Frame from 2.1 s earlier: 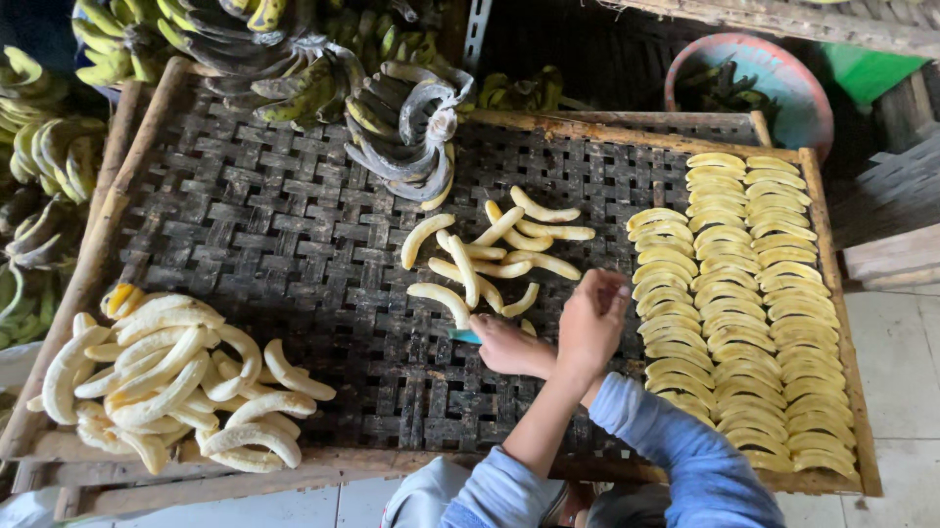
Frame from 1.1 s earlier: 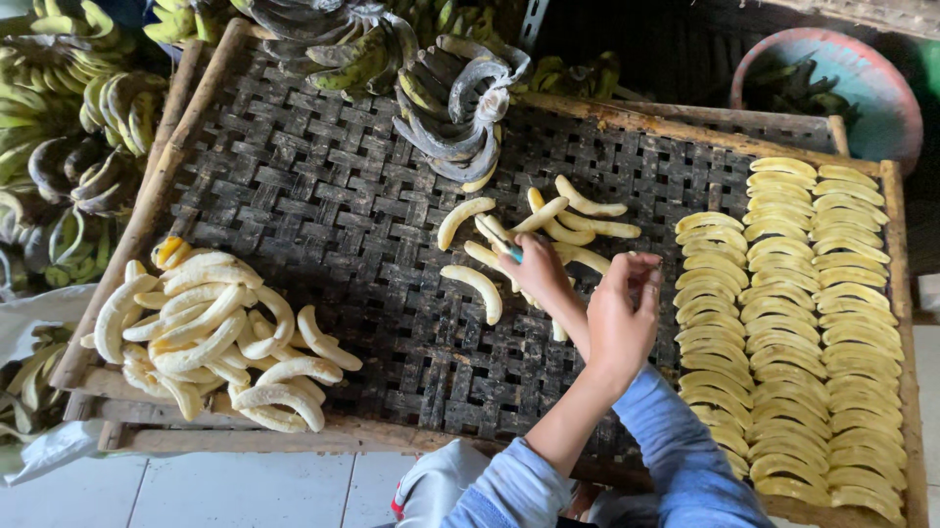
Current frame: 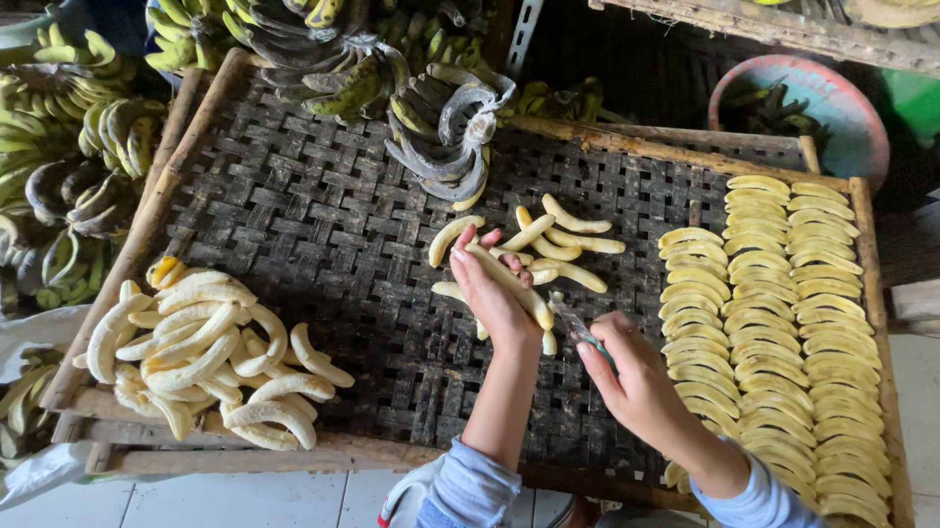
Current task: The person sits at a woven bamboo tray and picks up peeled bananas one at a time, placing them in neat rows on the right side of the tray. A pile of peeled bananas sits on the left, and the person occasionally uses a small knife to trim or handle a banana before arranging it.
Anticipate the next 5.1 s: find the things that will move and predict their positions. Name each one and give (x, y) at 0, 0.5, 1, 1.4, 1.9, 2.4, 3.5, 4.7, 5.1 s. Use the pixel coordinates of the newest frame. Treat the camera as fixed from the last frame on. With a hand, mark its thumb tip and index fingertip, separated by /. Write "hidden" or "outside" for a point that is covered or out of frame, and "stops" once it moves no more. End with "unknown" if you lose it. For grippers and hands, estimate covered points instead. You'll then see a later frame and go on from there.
small knife with teal handle: (579, 329) (559, 338) hidden hidden hidden hidden (696, 209) (683, 209) (591, 366)
peeled banana: (510, 283) (501, 284) (527, 282) (549, 287) (564, 294) (574, 303) (565, 338) (555, 328) (543, 319)
left hand: (455, 252)/(469, 228) (446, 254)/(460, 235) (487, 241)/(506, 230) (517, 247)/(536, 239) (542, 250)/(558, 247) (559, 263)/(579, 252) (546, 298)/(569, 291) (528, 294)/(553, 286) (498, 298)/(507, 288)
right hand: (582, 345)/(586, 335) (569, 355)/(558, 315) (565, 338)/(563, 297) (574, 316)/(569, 278) (574, 305)/(573, 267) (580, 280)/(584, 251) (673, 224)/(671, 217) (668, 217)/(671, 213) (549, 328)/(553, 340)

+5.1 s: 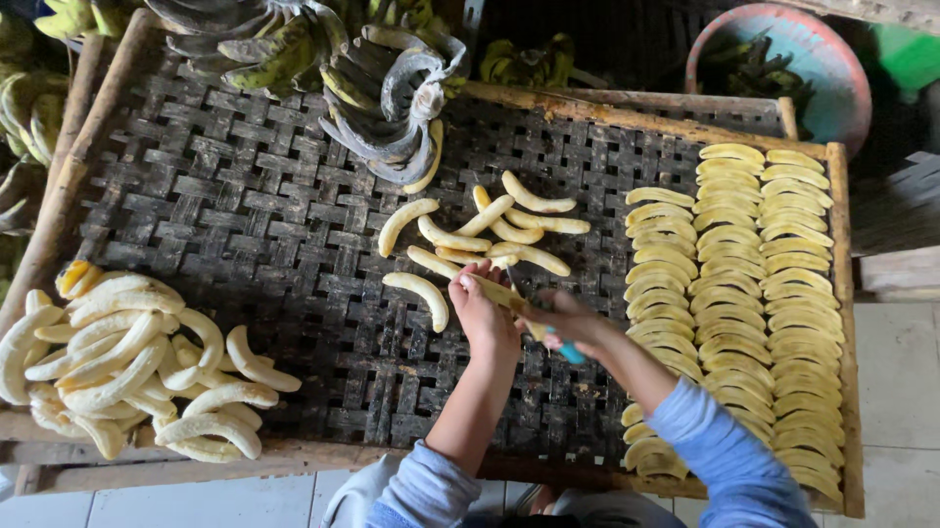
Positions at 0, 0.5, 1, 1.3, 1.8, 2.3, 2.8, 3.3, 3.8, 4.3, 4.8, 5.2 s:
small knife with teal handle: (560, 343) (673, 162) (697, 163) (570, 176) (487, 190) (529, 269) (524, 326) hidden hidden hidden hidden hidden
peeled banana: (507, 301) (635, 187) (658, 183) stops
peeled banana: (402, 219) (402, 219) (402, 219) (402, 219) (401, 214) (434, 254) (441, 275) (457, 272) (492, 275) (503, 276) (508, 277) (504, 309)
left hand: (463, 277)/(474, 265) (486, 274)/(473, 267) (485, 278)/(473, 270) (466, 271)/(454, 260) (463, 253)/(442, 241) (410, 230)/(416, 201) (398, 236)/(416, 222) (428, 230)/(446, 224) (464, 224)/(482, 222) (482, 223)/(503, 226) (487, 226)/(523, 208) (504, 245)/(550, 242)
right hand: (517, 307)/(522, 318) (647, 165)/(645, 165) (677, 174)/(670, 166) (549, 157)/(546, 158) (418, 207)/(412, 198) (511, 286)/(506, 262) (536, 335)/(521, 295) (527, 316)/(514, 277) (528, 283)/(510, 245) (530, 266)/(514, 234) (542, 243)/(541, 208) (539, 305)/(515, 273)

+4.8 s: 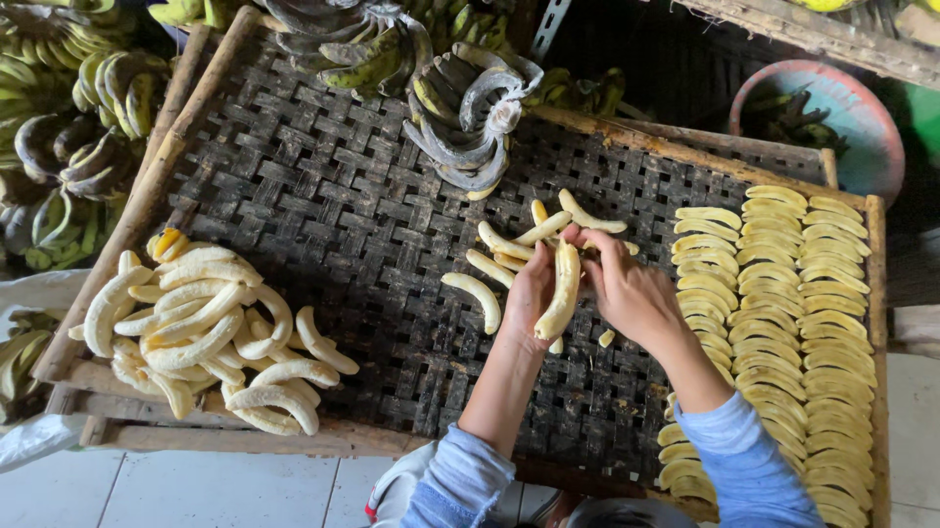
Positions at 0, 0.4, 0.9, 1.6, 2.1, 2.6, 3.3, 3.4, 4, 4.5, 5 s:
small knife with teal handle: hidden hidden (693, 209) (715, 191) (582, 309) (679, 187) (642, 208) (598, 232) (595, 270) (592, 314) (551, 342)
peeled banana: (564, 290) (559, 319) (560, 323) (546, 324) (551, 297) (650, 198) (715, 186) stops
peeled banana: (504, 245) (504, 245) (504, 245) (504, 245) (504, 245) (504, 245) (504, 245) (504, 245) (502, 237) (539, 286) (506, 277)
banana half slice: hidden hidden (667, 214) (702, 203) (711, 201) stops
left hand: (539, 241)/(575, 227) (550, 261)/(595, 263) (543, 284)/(561, 281) (516, 292)/(517, 286) (512, 279)/(492, 262) (502, 275)/(486, 266) (488, 287)/(482, 276) (475, 290)/(473, 280) (497, 279)/(487, 274) (474, 233)/(478, 201) (435, 243)/(460, 221)
right hand: (591, 263)/(594, 229) (586, 321)/(568, 288) (665, 216)/(658, 206) (703, 194)/(704, 173) (555, 308)/(545, 304) (660, 187)/(653, 185) (629, 201)/(626, 196) (579, 224)/(576, 215) (496, 252)/(511, 237) (571, 300)/(551, 303) (568, 358)/(553, 314)

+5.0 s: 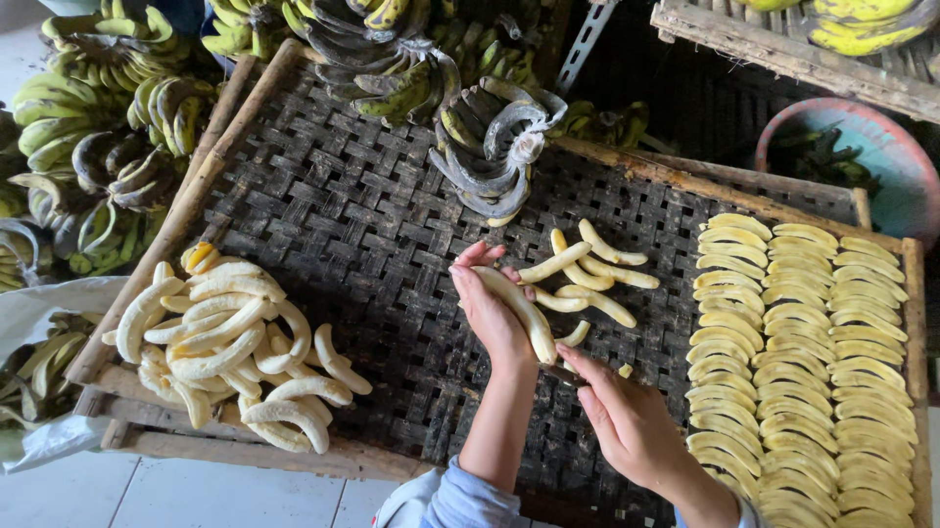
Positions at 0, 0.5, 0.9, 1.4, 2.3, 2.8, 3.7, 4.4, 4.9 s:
small knife with teal handle: (566, 374) (569, 361) hidden hidden hidden (724, 218) (760, 223) (655, 403) (650, 401)
peeled banana: (521, 308) (530, 308) (547, 314) (565, 323) (558, 349) (544, 355) (559, 421) (641, 428) (651, 437)
banana half slice: hidden hidden hidden hidden hidden (692, 223) (733, 216) (755, 211) (755, 211)
left hand: (454, 268)/(480, 247) (476, 261)/(496, 259) (497, 258)/(518, 259) (541, 264)/(559, 274) (555, 283)/(590, 270) (528, 309)/(546, 302) (549, 366)/(551, 352) (540, 284)/(557, 276) (564, 273)/(546, 255)
right hand: (582, 391)/(568, 346) (574, 371)/(563, 329) (573, 342)/(565, 302) (587, 317)/(579, 282) (580, 358)/(574, 317) (700, 221)/(694, 213) (751, 219)/(751, 204) (633, 404)/(624, 402) (628, 406)/(632, 401)

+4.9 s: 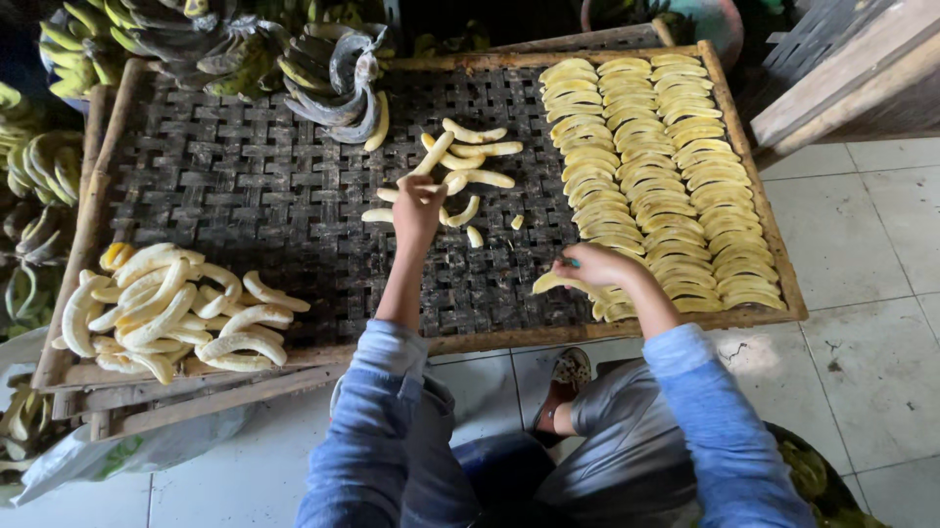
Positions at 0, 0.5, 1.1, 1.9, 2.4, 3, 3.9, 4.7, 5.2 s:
small knife with teal handle: (567, 263) (542, 244) (605, 228) (513, 275) (522, 272) (541, 285) (545, 290) (556, 285) (537, 285)
peeled banana: (567, 282) (544, 260) (611, 252) (535, 298) stops
thin banana sliver: (464, 214) (464, 214) (561, 270) (562, 320) stops
left hand: (448, 180)/(430, 174) (462, 220)/(437, 193) (523, 271)/(522, 261) (513, 322)/(504, 317) (501, 316)/(493, 302) (498, 313)/(496, 301) (500, 311)/(500, 300) (505, 310)/(506, 299) (511, 313)/(502, 296)
right hand: (551, 274)/(555, 271) (535, 254)/(540, 251) (597, 239)/(601, 240) (494, 296)/(494, 289) (516, 295)/(514, 285) (546, 297)/(556, 292) (560, 316)/(561, 304) (550, 298)/(554, 294) (544, 302)/(548, 296)

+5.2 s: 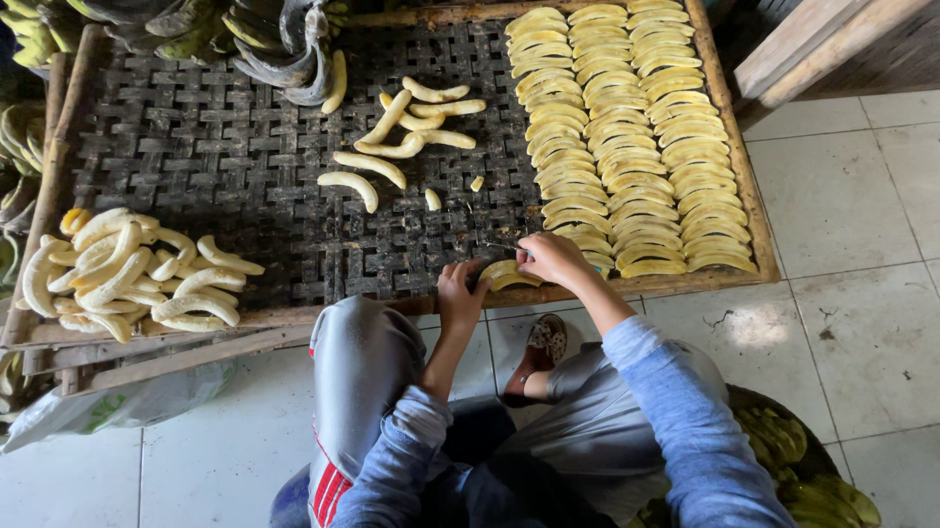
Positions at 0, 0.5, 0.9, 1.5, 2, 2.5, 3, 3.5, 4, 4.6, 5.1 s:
small knife with teal handle: (515, 251) (516, 267) (528, 245) (415, 195) (418, 188) (446, 226) (418, 258) hidden hidden hidden hidden
peeled banana: (507, 268) (500, 272) (512, 268) (529, 267) stops
peeled banana: (352, 183) (352, 183) (352, 183) (359, 181) (383, 187) (392, 207) (376, 213) (387, 221) (405, 223) (447, 226) (471, 235)
left hand: (489, 280)/(479, 262) (487, 279)/(483, 268) (490, 273)/(480, 256) (328, 174)/(324, 165) (380, 192)/(348, 193) (363, 188)/(355, 174) (321, 188)/(344, 183) (338, 190)/(354, 184) (362, 190)/(375, 186) (419, 190)/(429, 190) (451, 197)/(476, 181)
right hand: (523, 268)/(527, 262) (517, 277)/(523, 271) (521, 256)/(528, 246) (394, 197)/(416, 193) (380, 186)/(398, 182) (451, 238)/(443, 225) (428, 270)/(417, 239) (427, 263)/(420, 235) (429, 247)/(418, 218) (451, 223)/(433, 190) (469, 195)/(464, 156)

